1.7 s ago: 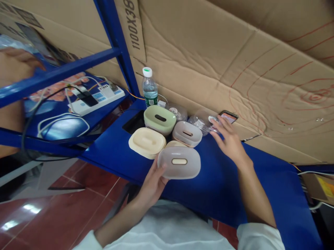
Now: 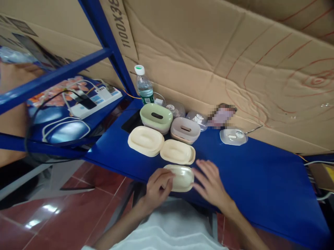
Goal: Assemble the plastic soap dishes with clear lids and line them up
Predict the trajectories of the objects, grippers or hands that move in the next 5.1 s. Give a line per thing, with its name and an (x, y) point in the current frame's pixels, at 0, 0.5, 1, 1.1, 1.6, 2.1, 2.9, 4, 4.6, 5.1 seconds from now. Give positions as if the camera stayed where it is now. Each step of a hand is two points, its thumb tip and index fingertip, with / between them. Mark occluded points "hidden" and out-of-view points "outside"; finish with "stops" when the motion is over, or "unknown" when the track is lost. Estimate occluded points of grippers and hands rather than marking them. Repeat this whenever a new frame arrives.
cream soap dish base: (179, 178) (173, 183) (163, 175) (167, 173) hidden hidden hidden hidden hidden hidden
gray slotted soap tray: (186, 129) (186, 129) (182, 130) (184, 127) (175, 164) (173, 172) (185, 165) (197, 170) (197, 170) (193, 172)
clear lid with sticker: (197, 120) (197, 120) (197, 120) (197, 120) (197, 120) (195, 121) (190, 166) (202, 172) (199, 174) (196, 174)
left hand: (173, 181)/(179, 178) (162, 177)/(163, 170) (157, 170)/(163, 162) (157, 167)/(165, 162) (160, 160)/(169, 158) (155, 167)/(163, 163) (170, 165)/(184, 158) (181, 156)/(196, 159) (182, 154)/(195, 160) (176, 161)/(189, 162)
right hand: (201, 174)/(200, 162) (178, 201)/(175, 192) (186, 140)/(184, 129) (186, 137)/(183, 130) (184, 184)/(178, 171) (200, 125)/(199, 118) (196, 177)/(188, 174) (204, 184)/(198, 181) (204, 182)/(196, 181) (200, 185)/(190, 185)

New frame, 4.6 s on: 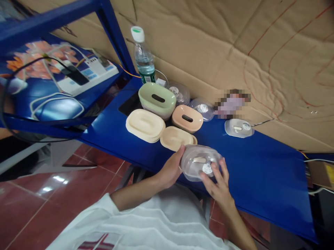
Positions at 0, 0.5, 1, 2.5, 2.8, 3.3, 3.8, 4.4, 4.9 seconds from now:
gray slotted soap tray: (200, 161) (196, 162) (193, 163) (259, 141) stops
clear lid with sticker: (201, 165) (196, 165) (191, 165) (261, 140) stops
cream soap dish base: (177, 138) (177, 138) (177, 138) (187, 145) (200, 155) (174, 159) hidden hidden hidden
peach slotted soap tray: (187, 118) (187, 118) (187, 118) (187, 118) (187, 118) (187, 117) (181, 150) (183, 155) (186, 140)
clear lid with sticker: (202, 110) (202, 110) (202, 110) (202, 110) (202, 110) (202, 110) (202, 110) (200, 109) (192, 135)
left hand: (186, 145)/(198, 151) (178, 151)/(192, 153) (174, 145)/(189, 149) (182, 164)/(192, 162) (163, 161)/(170, 154) (160, 151)/(172, 147) (170, 147)/(181, 142) (169, 151)/(177, 140) (169, 137)/(186, 132)
right hand: (205, 173)/(198, 173) (200, 175)/(192, 176) (195, 174)/(188, 174) (187, 164)/(180, 152) (203, 173)/(191, 168) (194, 129)/(190, 122) (193, 166)/(185, 158) (210, 116)/(205, 106) (208, 149)/(203, 137)

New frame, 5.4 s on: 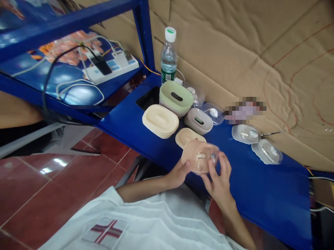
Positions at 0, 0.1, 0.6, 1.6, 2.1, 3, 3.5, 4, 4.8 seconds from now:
peach slotted soap tray: (199, 156) (201, 162) (206, 163) (290, 167) stops
clear lid with sticker: (206, 158) (210, 166) (212, 165) (293, 166) stops
cream soap dish base: (188, 138) (188, 138) (188, 138) (203, 152) (202, 149) (184, 149) (185, 144) hidden hidden
gray slotted soap tray: (199, 121) (199, 121) (199, 121) (199, 121) (199, 121) (197, 129) (197, 128) (188, 148) (191, 157)
left hand: (192, 159)/(198, 144) (192, 164)/(202, 148) (201, 166)/(210, 156) (187, 159)/(191, 157) (186, 161)/(190, 161) (173, 144)/(180, 141) (174, 139)/(183, 136) (173, 141)/(182, 138) (170, 150)/(187, 150)
right hand: (203, 172)/(208, 163) (206, 178)/(210, 169) (206, 175)/(217, 167) (255, 156)/(259, 151) (204, 166)/(210, 154) (199, 143)/(196, 134) (202, 144)/(199, 135) (202, 157)/(195, 147) (221, 127)/(215, 118)

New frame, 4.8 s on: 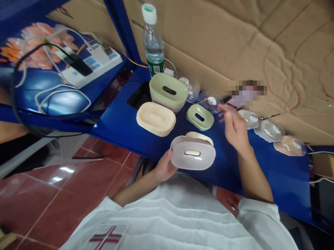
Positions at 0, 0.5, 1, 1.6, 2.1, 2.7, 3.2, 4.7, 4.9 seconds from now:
gray slotted soap tray: (193, 153) (190, 156) (199, 140) (205, 149) (249, 160) (310, 165) (308, 153) stops
clear lid with sticker: (210, 102) (208, 100) (202, 139) (206, 149) (251, 159) (313, 164) (311, 152) stops
cream soap dish base: (200, 137) (200, 137) (200, 137) (200, 137) (200, 137) (196, 151) (201, 153) hidden hidden
small green slotted soap tray: (200, 117) (200, 117) (200, 117) (200, 117) (200, 117) (200, 117) (200, 117) (184, 148) (188, 144)
clear lid with sticker: hidden hidden (206, 110) (206, 110) (206, 110) (206, 110) (206, 110) (205, 114) (207, 133)
left hand: (170, 149)/(187, 145) (170, 149)/(183, 145) (182, 135)/(196, 133) (192, 143)/(202, 142) (206, 168)/(210, 154) (191, 161)/(198, 157) (190, 163)/(194, 149) (175, 146)/(179, 144) (177, 138)/(186, 139)
right hand: (220, 118)/(213, 108) (208, 107)/(211, 96) (205, 158)/(202, 149) (205, 162)/(203, 159) (244, 174)/(250, 165) (303, 170)/(309, 169) unknown

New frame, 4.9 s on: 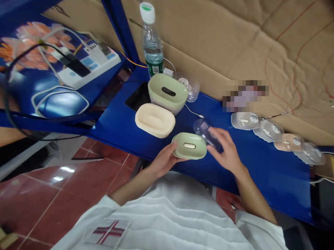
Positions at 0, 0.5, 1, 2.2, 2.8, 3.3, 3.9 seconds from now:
small green slotted soap tray: (189, 146) (194, 154) (200, 157) (246, 140) stops
clear lid with sticker: (208, 135) (198, 155) (205, 160) (249, 139) stops
cream soap dish base: (155, 119) (155, 119) (155, 119) (199, 138) (181, 153) (192, 148) (184, 151)
cream soap dish base: hidden hidden hidden (187, 152) (189, 146) stops
clear lid with sticker: (187, 85) (187, 85) (187, 85) (187, 85) (187, 89) (201, 136) (185, 152)
left hand: (178, 140)/(186, 141) (179, 146)/(190, 147) (184, 151)/(196, 152) (183, 164)/(181, 154) (177, 155)/(178, 143) (180, 136)/(191, 138) (174, 143)/(184, 143)
right hand: (206, 146)/(208, 128) (198, 170)/(193, 164) (202, 172)/(201, 170) (205, 153)/(202, 147) (188, 101)/(190, 85) (214, 149)/(214, 135) (194, 166)/(193, 157)

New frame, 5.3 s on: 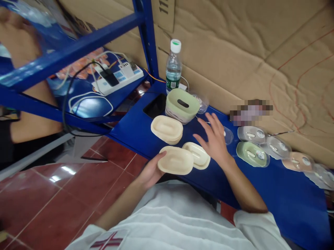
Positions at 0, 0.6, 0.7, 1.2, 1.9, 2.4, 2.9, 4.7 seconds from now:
large green slotted soap tray: (183, 104) (185, 155) (186, 155) (180, 161) (201, 150) (202, 152) (204, 152) (292, 197)
clear lid with sticker: (223, 135) (223, 135) (223, 135) (223, 135) (205, 149) (206, 152) (210, 152) (301, 201)
left hand: (167, 151)/(174, 150) (168, 148)/(179, 148) (170, 149)/(178, 148) (165, 156)/(174, 151) (190, 142)/(200, 144) (193, 143)/(205, 147) (195, 143)/(207, 145) (195, 165)/(198, 153)
right hand: (196, 134)/(198, 120) (196, 173)/(189, 165) (196, 173)/(188, 166) (203, 164)/(201, 152) (207, 163)/(209, 149) (204, 166)/(209, 154) (208, 164)/(211, 158) (263, 204)/(306, 206)

